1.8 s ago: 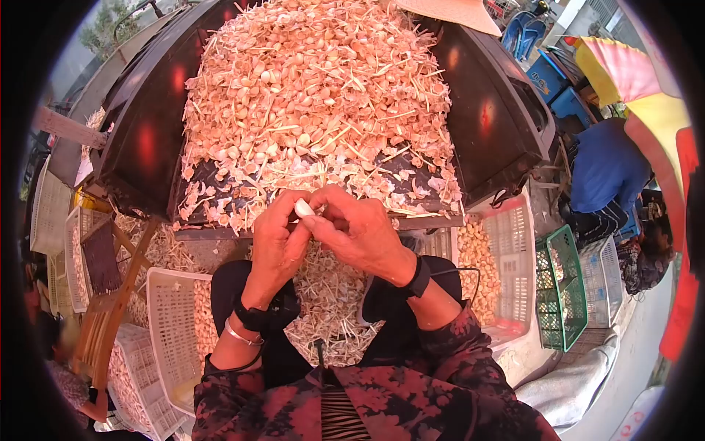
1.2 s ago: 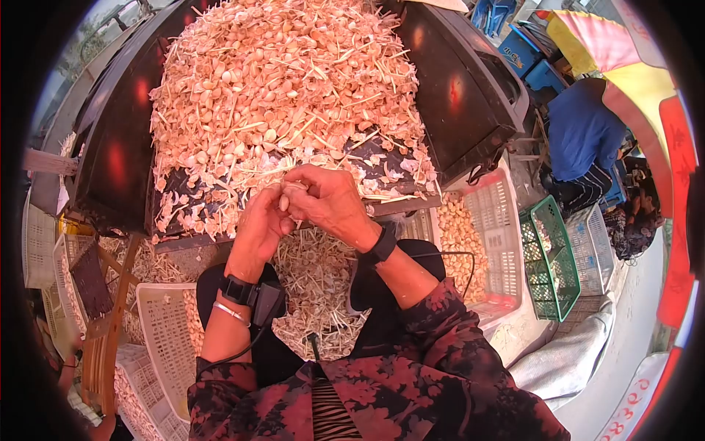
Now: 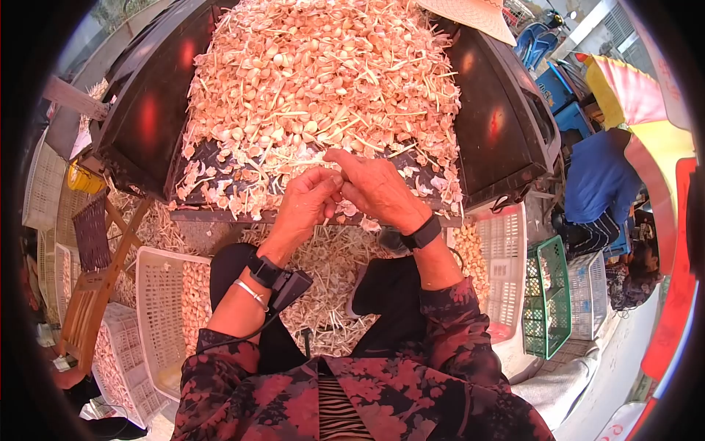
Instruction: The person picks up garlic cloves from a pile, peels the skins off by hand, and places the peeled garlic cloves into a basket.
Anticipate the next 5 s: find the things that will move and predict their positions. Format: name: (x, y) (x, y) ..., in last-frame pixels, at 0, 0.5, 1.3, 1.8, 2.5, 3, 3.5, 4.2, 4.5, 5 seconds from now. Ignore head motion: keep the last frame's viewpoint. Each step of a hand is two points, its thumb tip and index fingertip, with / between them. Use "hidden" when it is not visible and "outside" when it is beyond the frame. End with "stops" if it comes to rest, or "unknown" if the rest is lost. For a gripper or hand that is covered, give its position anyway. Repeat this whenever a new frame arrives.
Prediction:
small garlic clove: hidden hidden (380, 144) (330, 178) (329, 172) hidden hidden hidden hidden hidden
handful of peeled garlic cloves: hidden hidden hidden hidden hidden (316, 193) (319, 197) (308, 192) (303, 190) (294, 186)
garlic clove: hidden hidden hidden hidden hidden hidden hidden (344, 173) (328, 168) (316, 168)
left hand: (336, 176)/(341, 181) (304, 155)/(312, 159) (331, 172)/(339, 164) (329, 172)/(336, 174) (317, 170)/(324, 180) (312, 167)/(323, 178) (325, 171)/(329, 179) (335, 174)/(342, 160) (330, 176)/(335, 162) (317, 180)/(313, 167)
right hand: (343, 181)/(335, 161) (334, 197)/(332, 187) (382, 150)/(376, 140) (333, 184)/(324, 164) (329, 175)/(329, 169) (441, 130)/(438, 121) (432, 139)/(426, 129) (347, 163)/(338, 147) (332, 161)/(333, 150) (331, 171)/(320, 167)

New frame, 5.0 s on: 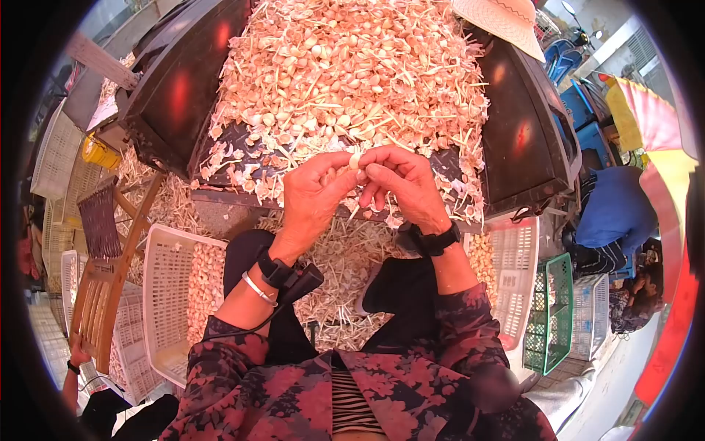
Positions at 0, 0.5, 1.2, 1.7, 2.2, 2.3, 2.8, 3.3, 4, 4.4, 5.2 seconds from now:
handful of peeled garlic cloves: (331, 176) (331, 181) (322, 213) (314, 245) (273, 237) (238, 238) hidden hidden hidden hidden hidden
garlic clove: (356, 161) (362, 174) (394, 245) (349, 239) hidden hidden hidden hidden hidden hidden hidden
garlic clove: hidden hidden hidden hidden hidden hidden hidden hidden (355, 197) (358, 200) (332, 211)
left hand: (355, 172)/(351, 160) (362, 184)/(363, 160) (386, 262)/(384, 223) (351, 249)/(339, 228) (262, 206)/(279, 214) (225, 209)/(239, 216) (179, 289)/(182, 286) (180, 287)/(179, 281) (348, 192)/(348, 192) (347, 200)/(351, 203) (336, 189)/(349, 191)
right hand: (372, 165)/(359, 160) (371, 166)/(366, 167) (409, 248)/(406, 230) (364, 241)/(364, 235) (450, 155)/(461, 136) (452, 168)/(464, 151) (375, 230)/(369, 201) (420, 160)/(425, 156) (353, 205)/(344, 187) (348, 208)/(343, 196) (387, 172)/(385, 153)

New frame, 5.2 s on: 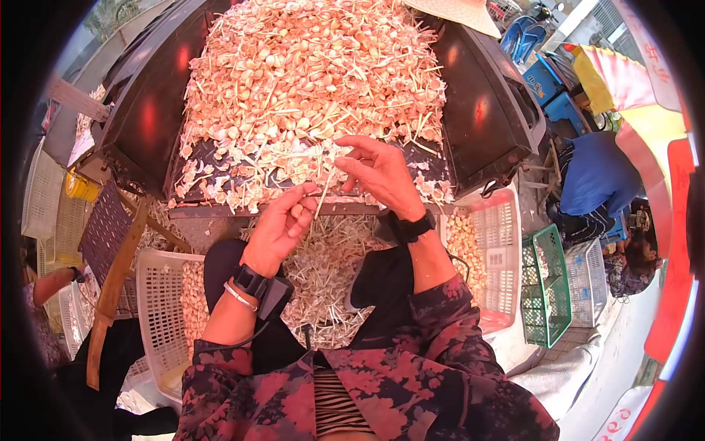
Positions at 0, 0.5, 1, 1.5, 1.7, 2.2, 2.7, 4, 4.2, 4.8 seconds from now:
garlic clove: hidden hidden (335, 173) (310, 173) (310, 177) (320, 181) (307, 178) (307, 183) (295, 195) (303, 196)
left hand: (298, 188)/(312, 188) (316, 185)/(329, 181) (321, 171)/(329, 171) (309, 176)/(319, 171) (310, 178)/(315, 174) (312, 179)/(316, 181) (295, 170)/(306, 170) (300, 174)/(306, 174) (288, 169)/(306, 179) (308, 170)/(317, 170)
right hand: (341, 163)/(338, 147) (397, 133)/(402, 132) (337, 161)/(336, 154) (320, 182)/(311, 169) (316, 179)/(313, 168) (320, 189)/(313, 172) (321, 166)/(310, 162) (311, 183)/(318, 182) (303, 193)/(309, 187) (380, 127)/(384, 130)

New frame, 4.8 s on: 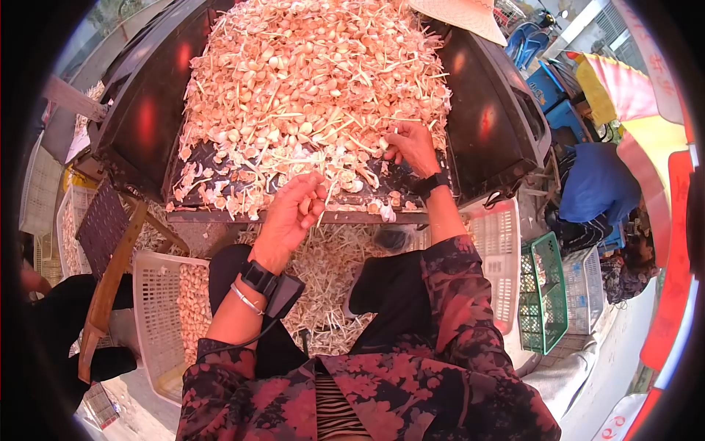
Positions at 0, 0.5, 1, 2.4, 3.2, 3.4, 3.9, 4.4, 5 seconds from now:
garlic clove: (384, 141) (303, 182) (284, 192) hidden hidden hidden hidden hidden hidden
left hand: (311, 178)/(320, 178) (320, 184)/(321, 172) (270, 185)/(284, 172) (331, 180)/(333, 177) (316, 172)/(322, 180) (305, 167)/(312, 173) (320, 187)/(324, 180) (312, 176)/(319, 173) (339, 171)/(343, 157)
right hand: (385, 134)/(388, 138) (323, 173)/(324, 171) (319, 232)/(308, 225) (335, 188)/(331, 178) (336, 166)/(329, 166) (337, 161)/(328, 162) (238, 233)/(223, 200) (369, 152)/(368, 143) (346, 162)/(346, 159)

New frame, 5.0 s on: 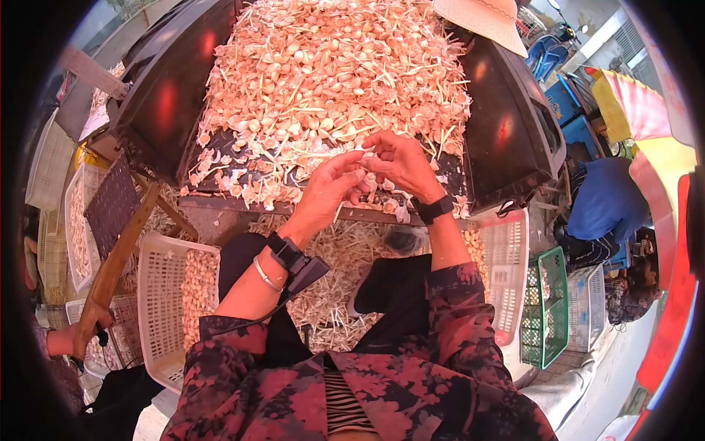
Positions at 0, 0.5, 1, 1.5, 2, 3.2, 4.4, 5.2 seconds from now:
garlic clove: (367, 158) (348, 159) (349, 164) (347, 168) (182, 243) hidden hidden hidden
small garlic clove: hidden hidden hidden hidden hidden (396, 138) (442, 181) hidden
left hand: (360, 168)/(363, 155) (342, 161)/(351, 152) (342, 164)/(347, 171) (338, 168)/(339, 175) (361, 205)/(363, 201) (338, 172)/(354, 184) (366, 181)/(373, 183) (360, 178)/(359, 189)
right hand: (367, 160)/(367, 157) (353, 164)/(349, 159) (352, 168)/(348, 168) (350, 167)/(350, 169) (186, 273)/(180, 235) (402, 139)/(402, 137) (447, 180)/(444, 175) (421, 146)/(422, 145)

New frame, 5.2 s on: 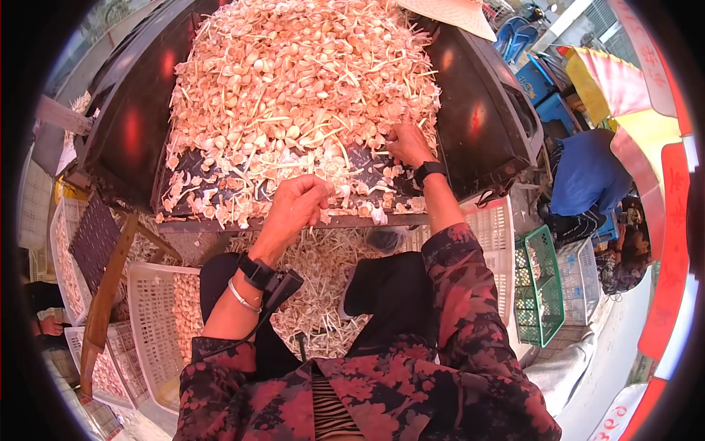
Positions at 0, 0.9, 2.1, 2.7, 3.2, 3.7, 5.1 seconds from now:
garlic clove: hidden (357, 191) (319, 200) (321, 199) (315, 231) (301, 330) hidden
left hand: (329, 186)/(330, 197) (344, 188)/(350, 191) (326, 179)/(338, 183) (326, 181)/(336, 181) (319, 179)/(324, 169) (291, 355)/(330, 329) (324, 186)/(324, 177)
right hand: (392, 144)/(392, 142) (363, 182)/(353, 180) (382, 159)/(381, 148) (376, 164)/(379, 158) (317, 165)/(315, 176) (371, 149)/(366, 146) (332, 153)/(330, 156)

